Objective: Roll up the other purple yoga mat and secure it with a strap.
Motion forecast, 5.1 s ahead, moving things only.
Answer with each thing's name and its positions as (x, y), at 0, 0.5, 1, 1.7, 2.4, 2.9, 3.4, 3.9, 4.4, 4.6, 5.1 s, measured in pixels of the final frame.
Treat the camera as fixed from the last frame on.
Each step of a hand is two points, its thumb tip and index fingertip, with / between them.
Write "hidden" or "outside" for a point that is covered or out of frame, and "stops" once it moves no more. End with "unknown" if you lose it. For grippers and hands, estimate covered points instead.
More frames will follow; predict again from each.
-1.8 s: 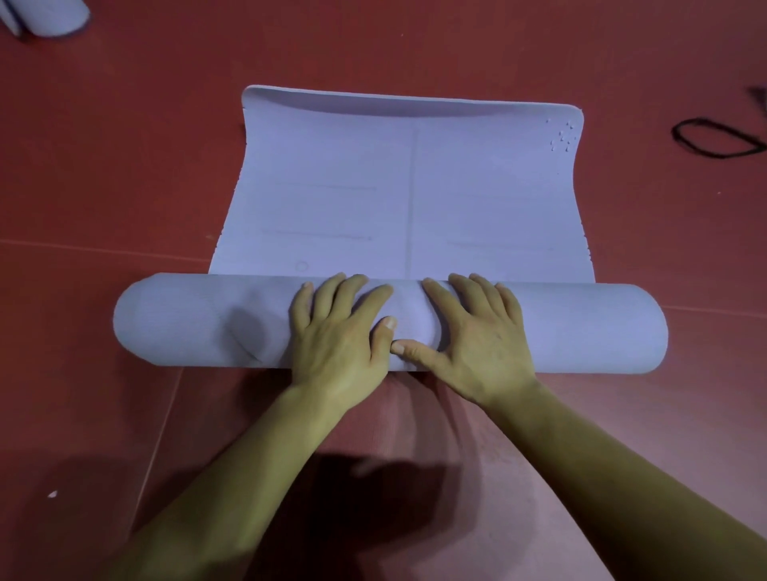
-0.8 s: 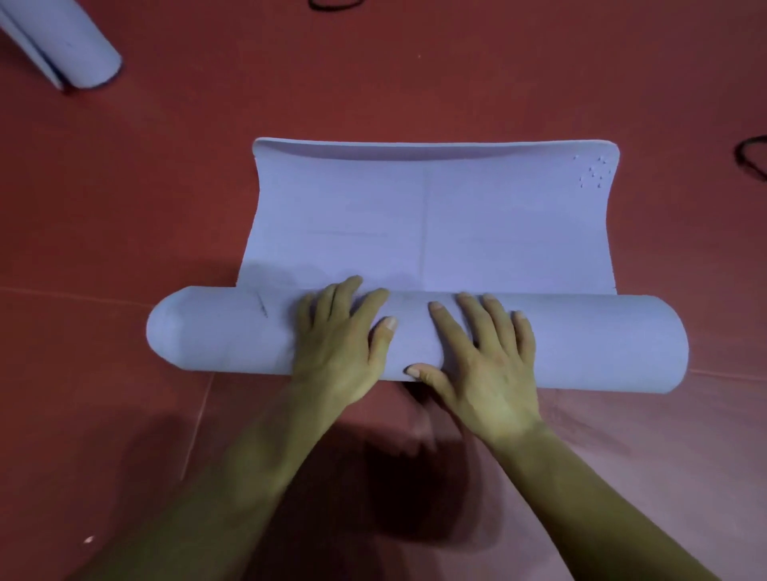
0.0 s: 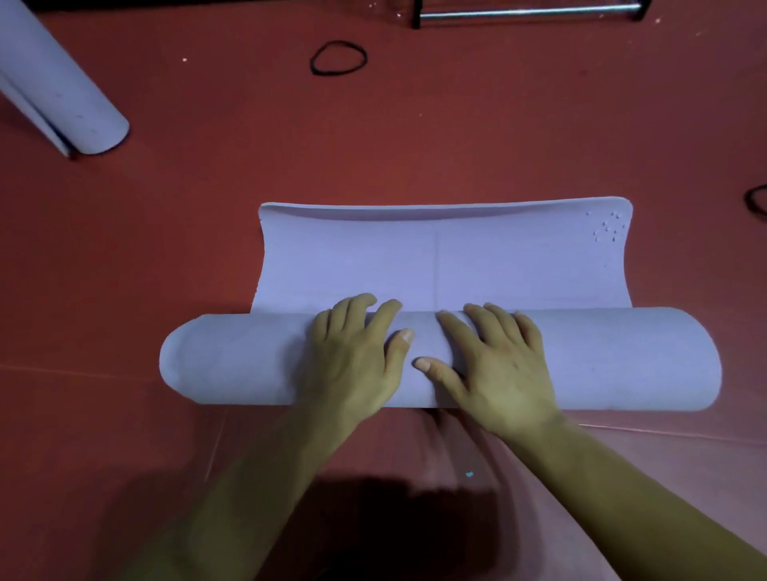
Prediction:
purple yoga mat: (434, 338) (431, 316) (430, 306) (429, 287) (421, 261) (424, 248) (420, 251) (429, 259) (431, 255) (432, 257) (412, 155)
left hand: (399, 334)/(389, 311) (400, 301)/(395, 291) (411, 303)/(405, 284) (416, 281)/(412, 260) (416, 232)/(411, 227) (421, 199)/(421, 177) (429, 208)/(426, 192) (433, 230)/(429, 219) (444, 278)/(442, 209) (417, 300)/(438, 209) (385, 199)/(406, 117)
right hand: (427, 354)/(454, 318) (445, 326)/(469, 295) (446, 301)/(465, 278) (445, 287)/(464, 258) (437, 250)/(457, 233) (442, 223)/(463, 218) (440, 228)/(463, 211) (432, 249)/(462, 222) (445, 283)/(454, 217) (444, 278)/(455, 218) (415, 174)/(447, 120)

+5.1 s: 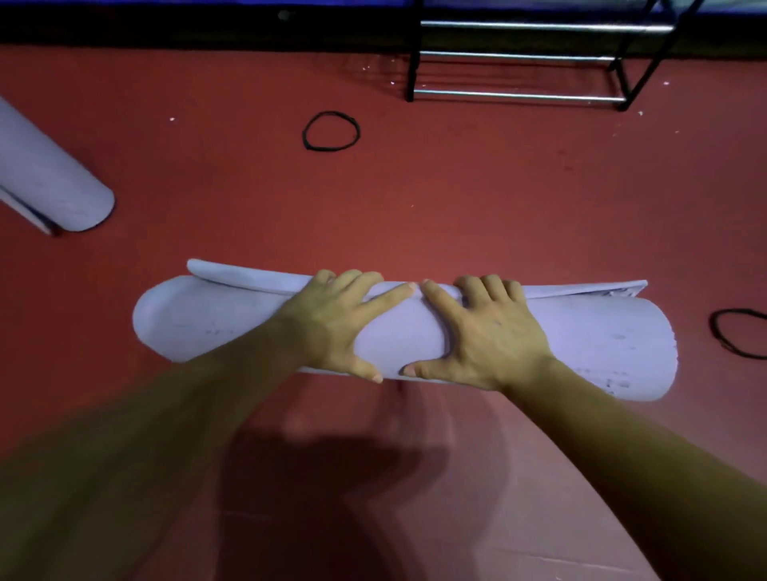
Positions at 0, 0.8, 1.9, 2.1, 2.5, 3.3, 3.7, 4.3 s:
purple yoga mat: (405, 333) (302, 113) (330, 151) (331, 144) (333, 148) (339, 157) (346, 173) (371, 194)
black elastic loop strap: (331, 132) (331, 132) (331, 132) (331, 131) (333, 137) (373, 144) (384, 164) (442, 185)
left hand: (379, 381)/(399, 286) (277, 153)/(300, 73) (315, 116)/(310, 129) (312, 109)/(307, 134) (317, 119)/(312, 137) (356, 150)/(360, 154) (371, 161)/(368, 164) (442, 167)/(441, 163)
right hand: (408, 367)/(439, 289) (294, 120)/(343, 84) (338, 121)/(340, 123) (337, 143)/(341, 142) (342, 146)/(346, 148) (376, 142)/(381, 156) (403, 160)/(413, 163) (467, 170)/(466, 180)

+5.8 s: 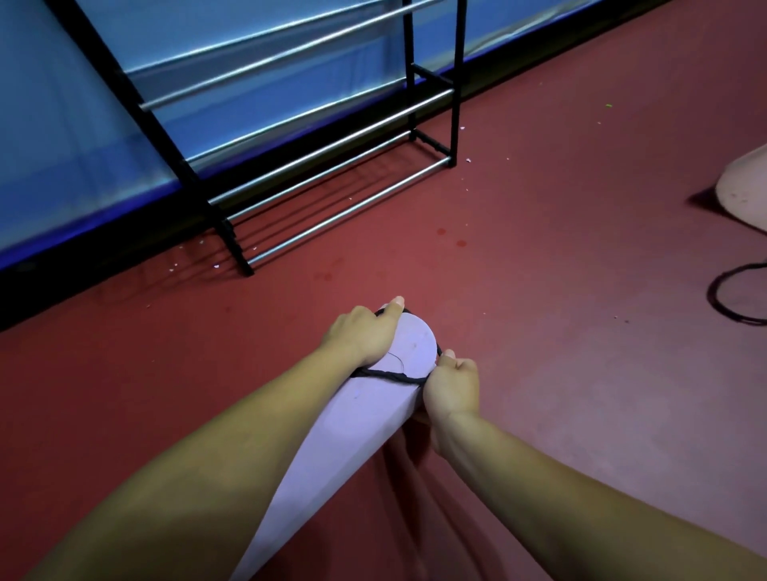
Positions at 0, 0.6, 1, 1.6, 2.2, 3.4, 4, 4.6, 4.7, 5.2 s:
purple yoga mat: (330, 455) outside hidden hidden hidden hidden hidden hidden hidden hidden
black elastic loop strap: (398, 359) (70, 137) hidden hidden hidden hidden hidden hidden hidden hidden
left hand: (397, 296)/(369, 326) outside unknown
right hand: (448, 352)/(437, 365) (135, 29)/(138, 86) unknown

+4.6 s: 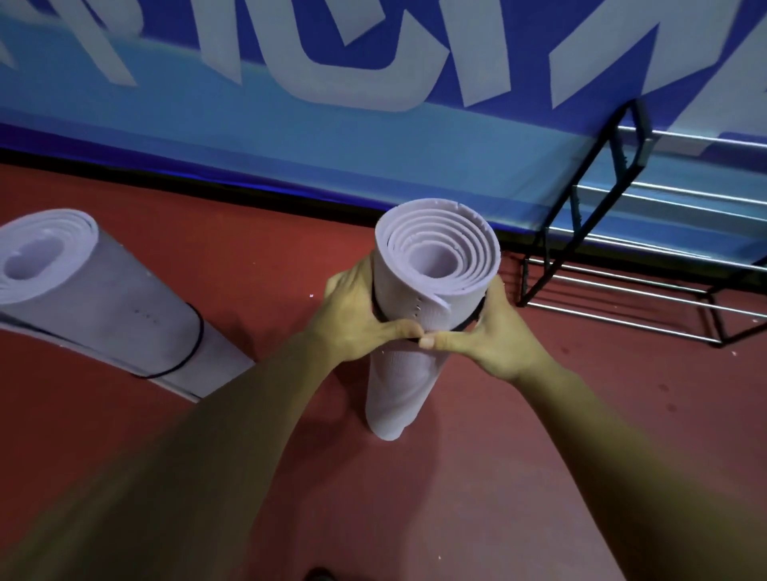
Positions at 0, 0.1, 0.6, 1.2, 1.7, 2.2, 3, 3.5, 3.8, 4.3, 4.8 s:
purple yoga mat: (416, 341) (416, 344) (411, 356) (400, 366) (400, 369) (404, 360) (396, 374) (398, 373) (396, 374) (395, 379) (398, 365)
black elastic loop strap: (422, 338) (425, 341) (422, 339) (408, 339) (407, 350) (409, 345) (395, 387) (397, 388) (393, 393) (392, 402) (393, 388)
left hand: (434, 325)/(399, 249) (434, 331)/(393, 244) (432, 337)/(377, 247) (409, 342)/(371, 267) (409, 354)/(372, 282) (401, 344)/(378, 303) (397, 387)/(377, 317) (397, 396)/(373, 315) (394, 394)/(364, 311) (389, 406)/(364, 316) (401, 382)/(369, 314)
right hand: (422, 340)/(458, 248) (421, 347)/(467, 243) (420, 347)/(482, 255) (404, 358)/(444, 288) (409, 363)/(433, 326) (415, 362)/(450, 318) (393, 395)/(425, 324) (397, 400)/(422, 339) (393, 405)/(423, 331) (392, 407)/(423, 336) (393, 392)/(424, 327)

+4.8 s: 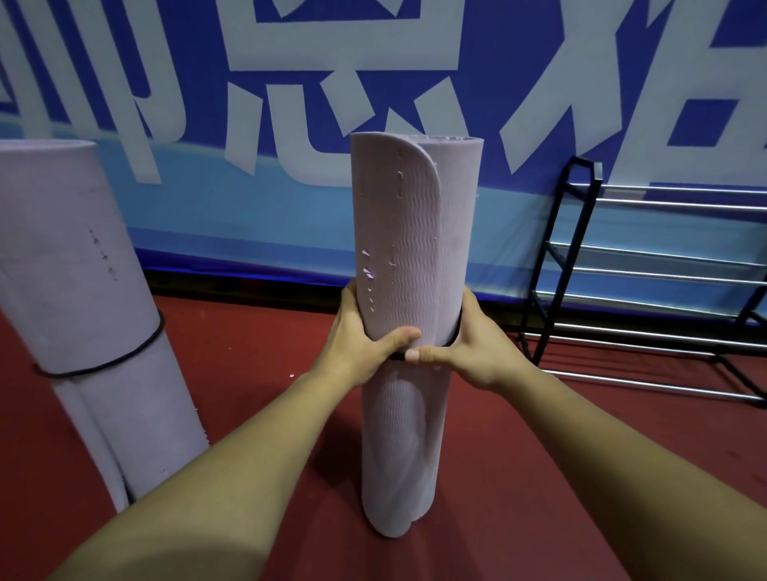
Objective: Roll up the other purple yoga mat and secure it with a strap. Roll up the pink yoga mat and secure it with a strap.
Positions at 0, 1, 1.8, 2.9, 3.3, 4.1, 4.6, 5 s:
purple yoga mat: (407, 347) (408, 347) (405, 347) (359, 381) stops
black elastic loop strap: (405, 355) (410, 362) (408, 374) (415, 377) stops
left hand: (416, 334)/(370, 280) (410, 356)/(374, 309) (415, 375)/(364, 297) (437, 335)/(396, 314) (669, 241)/(561, 286) unknown
right hand: (406, 357)/(435, 280) (409, 373)/(433, 310) (415, 379)/(433, 322) (476, 338)/(492, 315) (701, 284)/(664, 262) unknown

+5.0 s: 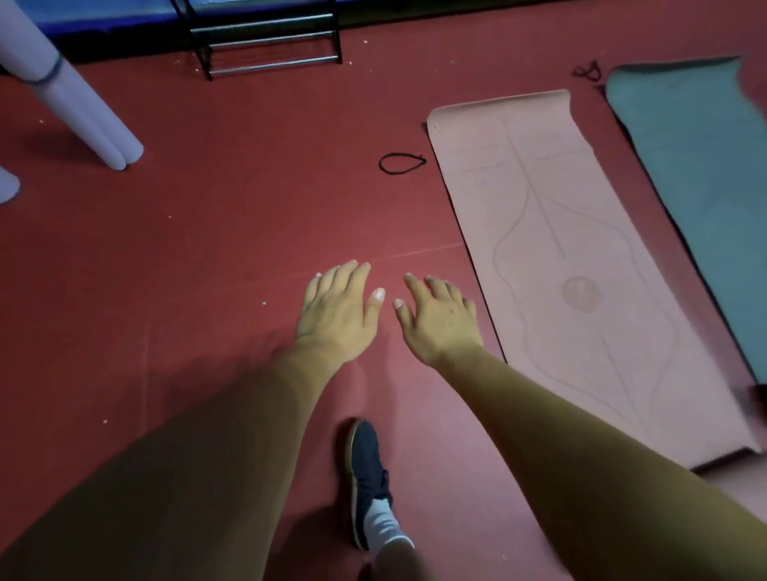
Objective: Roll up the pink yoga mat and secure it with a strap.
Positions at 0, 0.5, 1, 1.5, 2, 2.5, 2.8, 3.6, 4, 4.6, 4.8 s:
pink yoga mat: (575, 281) (575, 281) (575, 281) (575, 281) (575, 281) (710, 451) (725, 496) (728, 548) (748, 551) outside outside
left hand: (376, 288)/(363, 262) (601, 455)/(570, 416) outside/(732, 510) outside outside (713, 531)/(678, 504) outside/(702, 556) outside outside outside outside
right hand: (400, 298)/(411, 272) (619, 464)/(609, 421) outside outside outside (731, 521)/(713, 492) outside/(745, 562) outside outside outside outside

